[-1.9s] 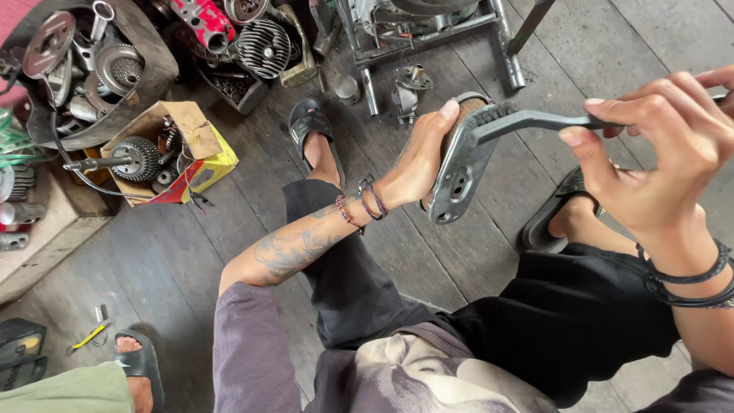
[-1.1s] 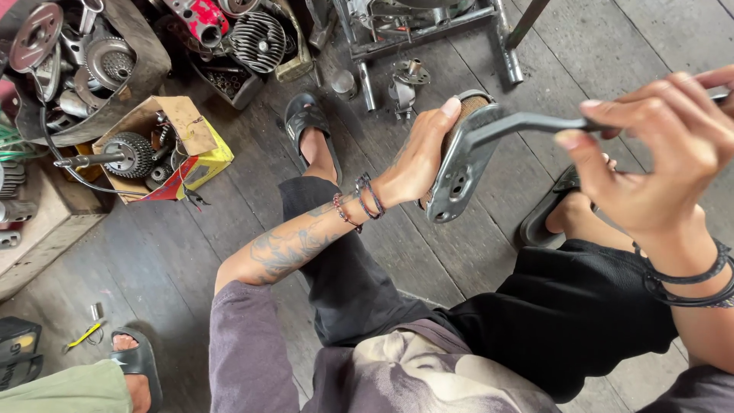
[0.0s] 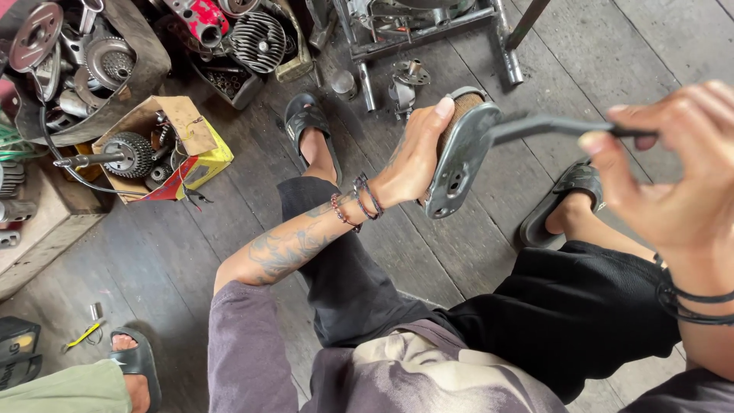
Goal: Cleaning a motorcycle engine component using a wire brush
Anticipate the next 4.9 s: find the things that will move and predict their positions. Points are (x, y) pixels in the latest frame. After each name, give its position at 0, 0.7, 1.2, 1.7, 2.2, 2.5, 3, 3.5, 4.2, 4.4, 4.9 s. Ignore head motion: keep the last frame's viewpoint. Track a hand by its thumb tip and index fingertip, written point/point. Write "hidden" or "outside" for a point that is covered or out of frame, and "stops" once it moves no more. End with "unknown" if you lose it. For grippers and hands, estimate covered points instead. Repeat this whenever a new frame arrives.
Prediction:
black-handled wire brush: (592, 128) (571, 154) (577, 165) (586, 162) (583, 163) (575, 168) (573, 159) (561, 162) (572, 153) (583, 145) (577, 150)
left hand: (445, 99)/(444, 142) (449, 98)/(444, 140) (443, 99)/(445, 142) (444, 98)/(436, 140) (450, 101)/(444, 143) (447, 100)/(471, 136) (444, 98)/(436, 141) (441, 98)/(434, 140) (448, 98)/(445, 144) (445, 97)/(436, 136) (449, 100)/(440, 141)
right hand: (589, 129)/(617, 121) (559, 156)/(594, 150) (567, 157)/(604, 166) (575, 156)/(610, 163) (571, 156)/(608, 164) (562, 168)/(604, 168) (560, 166)/(593, 162) (549, 166)/(589, 168) (565, 155)/(583, 162) (570, 148)/(594, 147) (566, 154)/(590, 155)

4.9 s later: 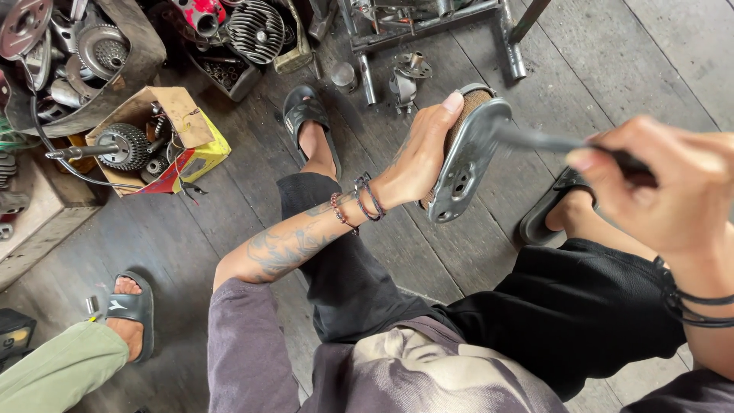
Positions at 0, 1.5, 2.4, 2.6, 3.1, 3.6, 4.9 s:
black-handled wire brush: (585, 148) (571, 154) (574, 161) (581, 155) (587, 140) (584, 146) (570, 154)
right hand: (574, 152)/(598, 153) (560, 155)/(587, 164) (564, 171)/(604, 165) (573, 158)/(610, 158) (576, 145)/(609, 146) (574, 153)/(607, 158) (559, 159)/(585, 164)

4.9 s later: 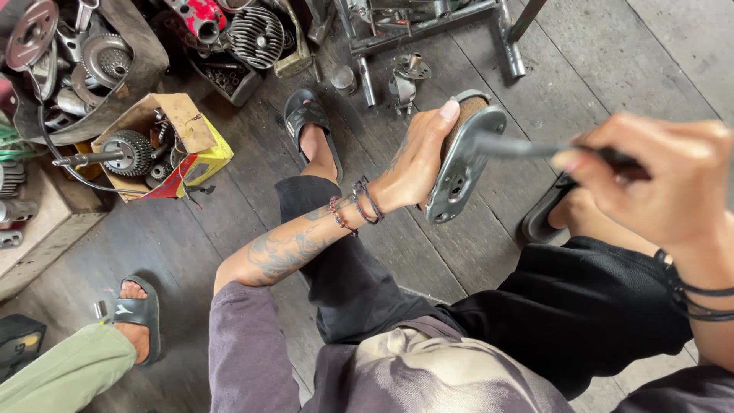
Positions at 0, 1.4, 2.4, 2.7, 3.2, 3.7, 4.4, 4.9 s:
oval metal air filter: (463, 157) (466, 160) (469, 174) (470, 169) (471, 168) (469, 171) (467, 163) (468, 163)
black-handled wire brush: (567, 150) (568, 157) (676, 117) (572, 165) (552, 165) (563, 153) (564, 175) (559, 179)
left hand: (450, 102)/(437, 145) (455, 104)/(442, 149) (455, 108)/(502, 124) (462, 105)/(498, 141) (458, 110)/(443, 143) (460, 111)/(447, 153) stops
right hand: (555, 155)/(582, 161) (558, 161)/(586, 168) (679, 131)/(662, 121) (560, 167)/(574, 156) (537, 171)/(549, 170) (546, 166)/(558, 164) (561, 176)/(581, 177) (560, 175)/(580, 174)

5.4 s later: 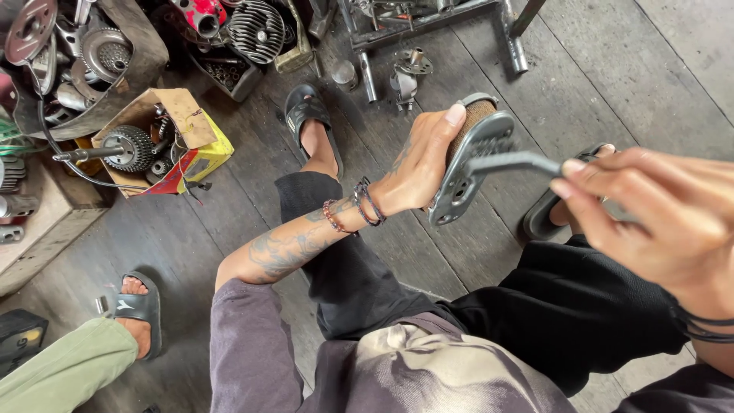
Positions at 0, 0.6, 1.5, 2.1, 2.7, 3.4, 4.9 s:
oval metal air filter: (469, 159) (468, 158) (469, 161) (471, 178) (472, 154) (461, 151) (459, 86)
black-handled wire brush: (562, 170) (585, 151) (582, 161) (636, 141) (621, 111) (549, 159) (653, 36)
left hand: (455, 104)/(440, 146) (457, 103)/(443, 147) (455, 103)/(442, 145) (459, 107)/(510, 127) (467, 89)/(491, 140) (453, 89)/(465, 150) (431, 39)/(485, 71)
right hand: (565, 169)/(583, 167) (567, 169)/(589, 166) (578, 157)/(594, 157) (639, 143)/(650, 129) (607, 118)/(627, 102) (519, 153)/(553, 137) (698, 35)/(657, 62)

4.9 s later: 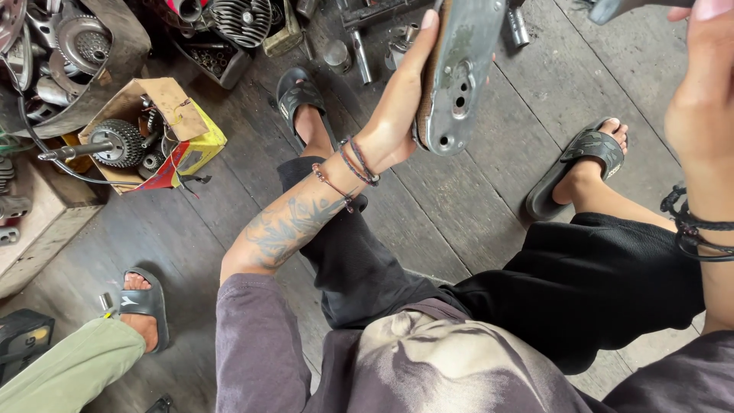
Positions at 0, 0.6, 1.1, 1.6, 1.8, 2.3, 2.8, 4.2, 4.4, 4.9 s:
oval metal air filter: (461, 67) (491, 102) (488, 96) (483, 89) (482, 89) (484, 90) (486, 103) (488, 107) (489, 106) (491, 113)
black-handled wire brush: (671, 2) (618, 71) (615, 51) (586, 75) (584, 87) (595, 80) (611, 72) (606, 64) (598, 65) (584, 85)
left hand: (430, 15)/(489, 48) (472, 54)/(513, 42) (458, 54)/(500, 34) (440, 65)/(484, 27) (437, 70)/(480, 24) (442, 75)/(485, 26) (448, 75)/(493, 40) (460, 71)/(500, 53) (465, 72)/(501, 58) (469, 70)/(504, 66)
right hand: outside/(674, 31) (558, 81)/(614, 66) (564, 65)/(617, 52) (540, 86)/(595, 70) (549, 87)/(608, 73) (553, 85)/(614, 74) (566, 82)/(624, 69) (561, 73)/(615, 61) (556, 79)/(611, 63) (544, 90)/(594, 74)

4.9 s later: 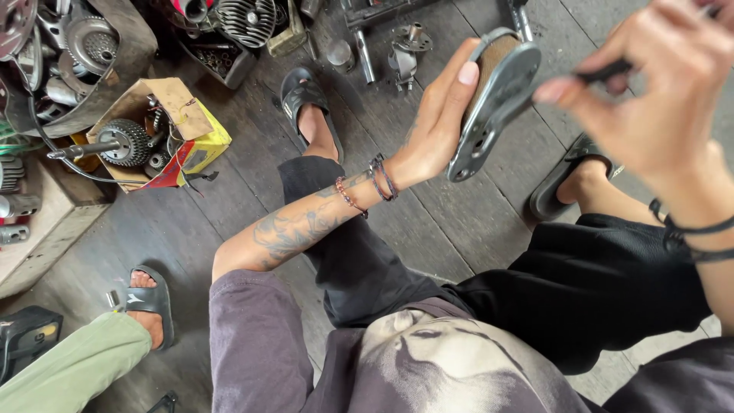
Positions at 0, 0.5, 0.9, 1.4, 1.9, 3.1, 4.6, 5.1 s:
black-handled wire brush: (587, 77) (575, 82) (619, 36) (601, 56) (581, 80) (586, 69) (611, 50) (598, 66)
left hand: (470, 62)/(505, 58) (468, 48)/(502, 56) (466, 49)/(500, 47) (467, 55)/(495, 44) (469, 56)/(501, 50) (469, 60)/(482, 38) stops
right hand: (547, 83)/(598, 66) (512, 103)/(577, 77) (555, 62)/(604, 45) (543, 74)/(606, 57) (523, 98)/(583, 71) (529, 90)/(586, 65) (549, 72)/(622, 55) (544, 80)/(610, 60)

